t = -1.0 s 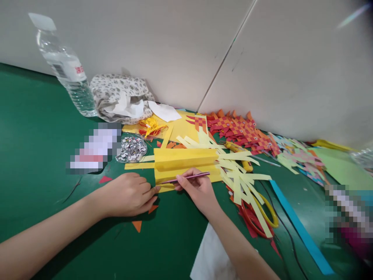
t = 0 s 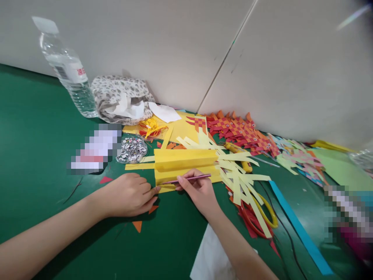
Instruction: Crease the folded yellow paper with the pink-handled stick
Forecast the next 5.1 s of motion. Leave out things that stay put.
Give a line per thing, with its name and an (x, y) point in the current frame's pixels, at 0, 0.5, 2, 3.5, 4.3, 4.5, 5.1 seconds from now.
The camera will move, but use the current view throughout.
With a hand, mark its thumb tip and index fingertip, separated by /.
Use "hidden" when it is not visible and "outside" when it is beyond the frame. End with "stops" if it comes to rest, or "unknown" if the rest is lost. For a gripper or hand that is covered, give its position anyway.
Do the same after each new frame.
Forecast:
folded yellow paper: (185, 166) (185, 167) (174, 163) (173, 163) (171, 164) (172, 164) (175, 165)
pink-handled stick: (188, 179) (227, 171) (207, 176) (206, 175) (216, 174) (221, 173) (232, 174)
yellow paper strip: hidden hidden hidden hidden (160, 183) (160, 183) (171, 183)
left hand: (157, 198)/(159, 190) (155, 195)/(155, 191) (169, 169)/(166, 172) (181, 192)/(174, 194) (186, 204)/(189, 190) stops
right hand: (178, 176)/(182, 181) (218, 166)/(221, 173) (201, 169)/(203, 176) (199, 169)/(201, 175) (210, 169)/(214, 176) (215, 169)/(217, 175) (225, 169)/(227, 176)

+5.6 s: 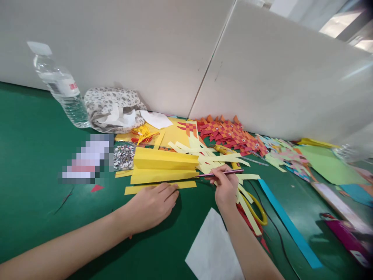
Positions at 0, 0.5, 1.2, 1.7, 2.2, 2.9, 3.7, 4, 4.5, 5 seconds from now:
folded yellow paper: (165, 165) (167, 160) (149, 116) (153, 156) (147, 151) (166, 187) (169, 166) (170, 171) (168, 171) (165, 171)
pink-handled stick: (220, 173) (207, 175) (208, 170) (211, 167) (194, 173) (205, 169) (225, 172) (233, 179) (213, 181) (198, 178)
yellow paper strip: (166, 187) (168, 186) (173, 181) hidden hidden hidden hidden hidden hidden hidden
left hand: (173, 202)/(179, 194) (157, 174)/(156, 172) (130, 126)/(141, 125) (163, 171)/(165, 163) (174, 185)/(179, 178) (158, 205)/(167, 197) (147, 185)/(165, 178) (154, 185)/(168, 179) (153, 184)/(166, 177) (154, 184)/(163, 178)
right hand: (213, 168)/(214, 174) (201, 171)/(203, 177) (201, 167)/(197, 161) (193, 172)/(198, 170) (188, 181)/(186, 191) (203, 177)/(197, 181) (214, 168)/(214, 168) (230, 168)/(214, 168) (228, 162)/(207, 176) (188, 175)/(192, 177)

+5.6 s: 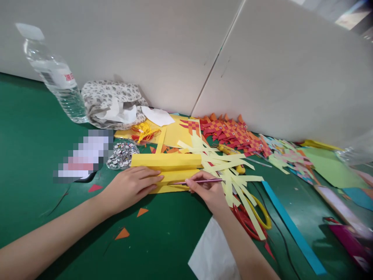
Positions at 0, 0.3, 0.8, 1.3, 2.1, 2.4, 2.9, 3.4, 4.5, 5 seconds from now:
pink-handled stick: (199, 181) (211, 178) (211, 179) (227, 174) (213, 177) (226, 175) (215, 179) (218, 176) (219, 176) (230, 174)
right hand: (186, 181)/(190, 184) (200, 175)/(204, 181) (193, 174)/(200, 181) (210, 169)/(218, 177) (197, 172)/(204, 181) (207, 170)/(215, 178) (196, 176)/(205, 181) (200, 171)/(209, 179) (202, 172)/(210, 179) (212, 169)/(220, 177)

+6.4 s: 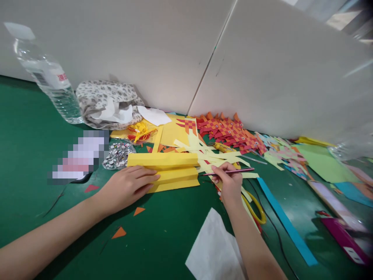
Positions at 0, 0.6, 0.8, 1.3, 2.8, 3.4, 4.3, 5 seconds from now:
pink-handled stick: (229, 173) (211, 174) (217, 173) (224, 175) (211, 176) (205, 178) (211, 176) (211, 173)
right hand: (210, 164)/(218, 174) (193, 169)/(201, 176) (200, 168)/(209, 176) (202, 167)/(209, 176) (193, 171)/(201, 178) (189, 174)/(196, 180) (193, 172)/(201, 179) (190, 168)/(199, 176)

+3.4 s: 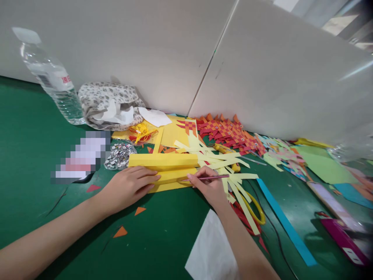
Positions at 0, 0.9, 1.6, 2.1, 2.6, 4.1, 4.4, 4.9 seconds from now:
pink-handled stick: (205, 178) (211, 177) (211, 173) (182, 180) (204, 174) (208, 173) (210, 175) (186, 180)
left hand: (153, 184)/(159, 180) (150, 185)/(159, 176) (147, 188)/(159, 182) (148, 191)/(158, 183) (148, 190)/(158, 183) (134, 193)/(149, 183) (138, 188)/(151, 180) (146, 186)/(157, 175)
right hand: (189, 175)/(196, 181) (193, 172)/(200, 180) (190, 168)/(199, 176) (168, 179)/(177, 183) (191, 171)/(198, 176) (194, 170)/(201, 176) (194, 171)/(201, 177) (170, 177)/(178, 182)

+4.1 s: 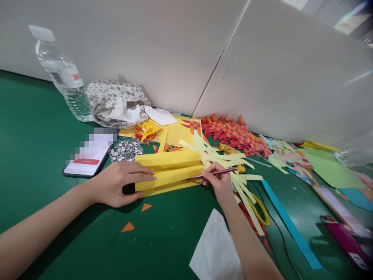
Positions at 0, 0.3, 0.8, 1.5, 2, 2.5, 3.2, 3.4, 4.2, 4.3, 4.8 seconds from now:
pink-handled stick: (214, 173) (217, 175) (193, 179) (206, 175) (188, 178) (208, 174) (206, 176) (208, 175) (186, 179) stops
left hand: (141, 190)/(156, 180) (144, 186)/(158, 178) (153, 184)/(163, 174) (152, 185)/(162, 174) (151, 185)/(161, 175) (152, 185)/(162, 174) (152, 186)/(162, 174) (153, 186)/(162, 174) (152, 186)/(162, 175) (149, 186)/(159, 177) (146, 184)/(156, 180)
right hand: (200, 170)/(207, 175) (200, 170)/(207, 177) (177, 175)/(184, 181) (190, 172)/(198, 178) (175, 177)/(182, 180) (194, 172)/(201, 177) (192, 173)/(199, 179) (194, 173)/(201, 178) (171, 176)/(180, 181) (172, 176)/(181, 181) (169, 177)/(178, 182)

